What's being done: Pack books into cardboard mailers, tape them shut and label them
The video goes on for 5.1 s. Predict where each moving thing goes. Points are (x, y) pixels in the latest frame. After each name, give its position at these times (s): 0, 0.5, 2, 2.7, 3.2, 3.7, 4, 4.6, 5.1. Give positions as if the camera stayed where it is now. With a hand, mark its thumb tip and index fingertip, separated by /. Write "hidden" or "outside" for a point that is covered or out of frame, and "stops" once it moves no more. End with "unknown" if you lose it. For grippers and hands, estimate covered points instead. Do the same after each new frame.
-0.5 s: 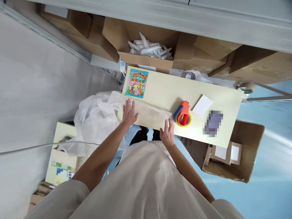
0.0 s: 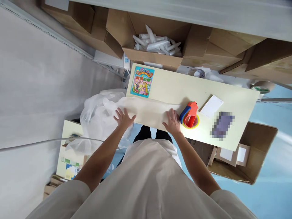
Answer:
white foam wrap sheet: (147, 112) (144, 112) (149, 110) (147, 107) (148, 106) (158, 112) (155, 110) (150, 111) (144, 86)
colorful turquoise children's book: (142, 82) (142, 81) (165, 117) (157, 114) (158, 112) (166, 118) (155, 113) (150, 111) (144, 86)
left hand: (136, 116)/(126, 108) (136, 89)/(136, 87) (156, 124)/(160, 116) (151, 112)/(155, 113) (151, 113)/(150, 108) (158, 117)/(159, 114) (153, 113)/(157, 115) (143, 121)/(140, 115) (139, 100)/(136, 94)
right hand: (164, 121)/(167, 113) (143, 92)/(147, 89) (168, 125)/(172, 124) (153, 121)/(154, 116) (154, 116)/(153, 113) (167, 126)/(170, 123) (150, 122)/(155, 116) (155, 125)/(160, 119) (150, 104)/(152, 99)

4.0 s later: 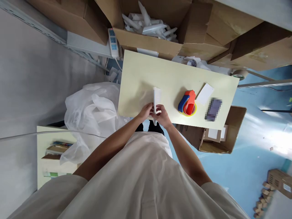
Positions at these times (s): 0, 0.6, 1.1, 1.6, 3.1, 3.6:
white foam wrap sheet: (156, 101) (149, 103) (141, 77) (140, 65) stops
colorful turquoise children's book: (156, 103) (150, 103) (141, 77) (140, 65) stops
left hand: (153, 104)/(157, 106) (142, 114)/(138, 108) (136, 92)/(131, 86) (135, 96)/(130, 89) outside outside
right hand: (152, 114)/(156, 107) (155, 117)/(159, 111) (148, 96)/(149, 90) (149, 103)/(152, 95) (97, 208)/(95, 207) outside/(79, 217)

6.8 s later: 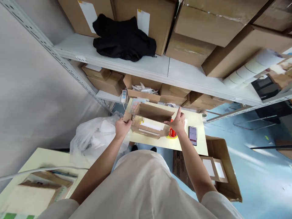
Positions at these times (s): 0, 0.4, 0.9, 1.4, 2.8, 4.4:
brown cardboard mailer box: (151, 120) (153, 120) (149, 124) (149, 126) (149, 126) (153, 125)
left hand: (129, 121)/(128, 123) (131, 122)/(131, 124) (130, 126)/(130, 126) (140, 130)/(139, 119) (137, 123)/(134, 115) (151, 129)/(145, 117)
right hand: (164, 120)/(179, 108) (165, 139)/(172, 119) (165, 133)/(163, 130) (164, 136)/(162, 134) (164, 127)/(165, 121) (168, 133)/(169, 131)

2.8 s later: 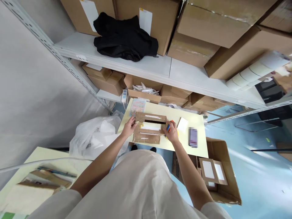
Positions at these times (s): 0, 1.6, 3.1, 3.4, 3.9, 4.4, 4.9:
orange and blue tape dispenser: (169, 127) (176, 128) (160, 124) (160, 124) (172, 126) stops
left hand: (137, 124)/(134, 116) (151, 130)/(146, 118) (154, 120)/(153, 122) (152, 121)/(152, 122) (132, 113)/(131, 114) (135, 121)/(137, 121) (146, 136)/(152, 117)
right hand: (165, 129)/(166, 123) (168, 135)/(169, 133) (168, 122)/(171, 128) (167, 123)/(171, 128) (177, 126)/(180, 131) (172, 126)/(176, 131) (173, 126)/(178, 131)

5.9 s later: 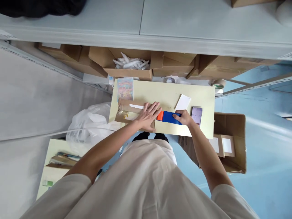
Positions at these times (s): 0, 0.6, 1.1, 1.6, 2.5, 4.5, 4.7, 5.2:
brown cardboard mailer box: (136, 115) (136, 115) (134, 118) (133, 120) (140, 117) hidden (148, 111) (147, 111)
orange and blue tape dispenser: (169, 117) (171, 119) (175, 115) (174, 120) stops
left hand: (156, 131)/(161, 109) (155, 128)/(159, 118) (144, 116)/(142, 102) (114, 115)/(123, 107) (121, 111)/(127, 106) (122, 102)/(117, 99) (123, 98)/(115, 96) (113, 97)/(112, 94)
right hand: (173, 115)/(178, 119) (171, 117)/(177, 121) (172, 123)/(174, 120) (156, 130)/(162, 117) (161, 119)/(164, 112) unknown

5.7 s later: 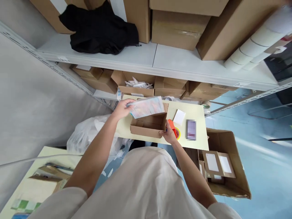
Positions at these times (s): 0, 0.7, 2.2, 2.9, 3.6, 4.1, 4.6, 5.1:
white foam wrap sheet: (146, 107) (147, 119) (147, 119) hidden hidden hidden hidden hidden
colorful turquoise children's book: (146, 107) (147, 119) (147, 119) hidden hidden hidden hidden hidden
orange and blue tape dispenser: (173, 129) (173, 129) (173, 129) (173, 129) (172, 128) (157, 121) (159, 121) (160, 123)
left hand: (132, 106)/(133, 103) (136, 119)/(135, 112) (134, 125)/(134, 118) (140, 133)/(142, 115) (140, 134)/(143, 115) (139, 136)/(143, 118) (144, 115)/(147, 117) (149, 116)/(149, 119)
right hand: (159, 132)/(167, 120) (159, 131)/(165, 119) (161, 120)/(170, 113) (153, 128)/(154, 120) (169, 132)/(171, 132) (158, 116)/(165, 123) (159, 117)/(166, 123) (162, 118)/(169, 124)

